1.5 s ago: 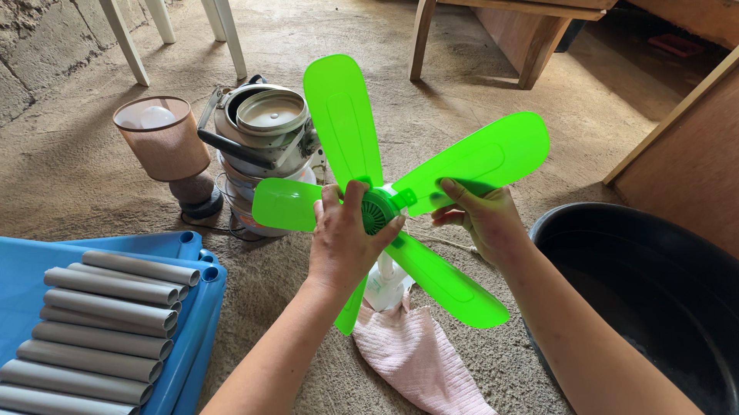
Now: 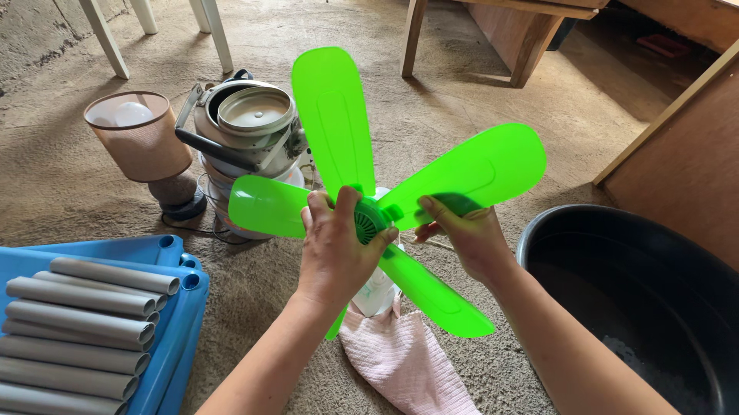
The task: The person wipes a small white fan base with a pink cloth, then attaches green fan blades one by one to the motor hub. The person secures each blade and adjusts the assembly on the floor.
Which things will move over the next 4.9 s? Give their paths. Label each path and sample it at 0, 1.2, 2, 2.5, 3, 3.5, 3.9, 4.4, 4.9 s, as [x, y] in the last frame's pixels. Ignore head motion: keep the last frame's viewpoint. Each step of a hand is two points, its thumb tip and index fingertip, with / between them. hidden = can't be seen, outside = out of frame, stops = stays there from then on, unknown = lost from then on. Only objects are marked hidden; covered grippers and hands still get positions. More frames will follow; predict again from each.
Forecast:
white clip fan with green blades: [367, 222] [378, 217] [367, 227] [374, 236] [370, 238] [372, 240] [371, 242] [376, 238] [372, 246]
green fan blade: [468, 175] [481, 221] [479, 225] [493, 230] [493, 235] [497, 247] [490, 248] [473, 262] [474, 268]
left hand: [393, 234]/[358, 196] [398, 243]/[372, 188] [328, 201]/[324, 196] [387, 247]/[373, 232] [383, 244]/[363, 232] [387, 250]/[367, 236] [384, 249]/[361, 239] [372, 241]/[380, 248] [364, 252]/[382, 257]
right hand: [426, 200]/[423, 197] [436, 224]/[442, 204] [432, 222]/[440, 219] [427, 225]/[432, 224] [417, 220]/[424, 227] [428, 225]/[426, 231] [424, 226]/[425, 233] [493, 158]/[471, 158] [408, 184]/[409, 195]

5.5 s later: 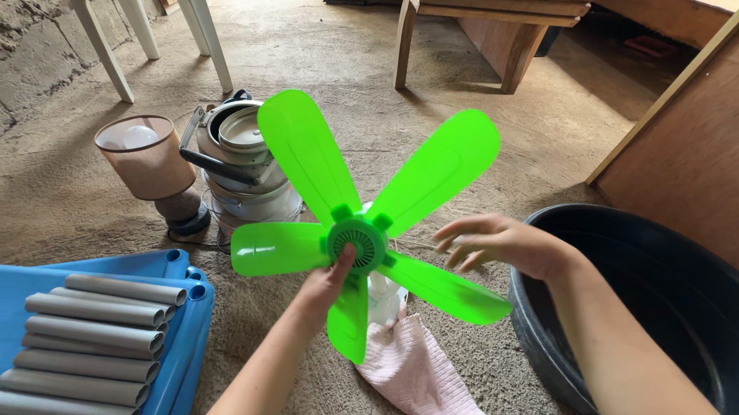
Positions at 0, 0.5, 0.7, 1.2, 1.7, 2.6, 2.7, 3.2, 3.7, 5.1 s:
white clip fan with green blades: [356, 246] [332, 237] [331, 218] [348, 208] [347, 196] [419, 179] [414, 185] [404, 192] [390, 214] [443, 184]
green fan blade: [448, 289] [424, 297] [428, 296] [436, 309] [396, 304] hidden hidden hidden hidden hidden
left hand: [347, 250]/[363, 256] [314, 237]/[338, 241] [301, 216]/[335, 226] [314, 199]/[353, 216] [298, 191]/[343, 219] [385, 173]/[408, 185] [388, 180]/[406, 189] [393, 190]/[394, 189] [355, 219]/[372, 218] [427, 175]/[416, 160]
right hand: [457, 238]/[439, 235] [416, 292]/[410, 282] [395, 285]/[397, 272] [394, 269]/[395, 255] [424, 254]/[430, 257] [527, 228]/[554, 231] [526, 231]/[553, 232] [510, 253]/[550, 253] [509, 264]/[547, 234] [534, 247]/[529, 242]

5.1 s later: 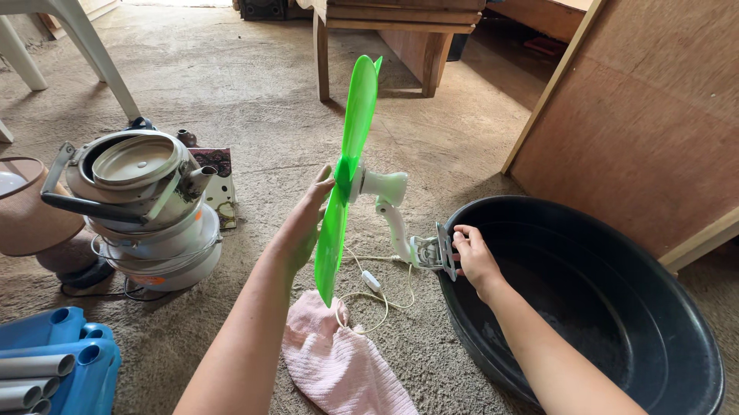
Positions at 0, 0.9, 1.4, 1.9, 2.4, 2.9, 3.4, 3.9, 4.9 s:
white clip fan with green blades: [364, 187] [341, 180] stops
left hand: [334, 182]/[328, 167] [205, 231]/[229, 221] outside [208, 291]/[202, 271] [320, 300]/[318, 302] [317, 298]/[314, 295] [260, 305]/[258, 298] outside outside
right hand: [457, 235]/[455, 231] [174, 367]/[129, 356] [197, 313]/[179, 285] [280, 288]/[267, 270] [462, 319]/[468, 288] [445, 298]/[468, 267] [298, 293]/[296, 269] [109, 373]/[118, 342] [91, 386]/[109, 346]

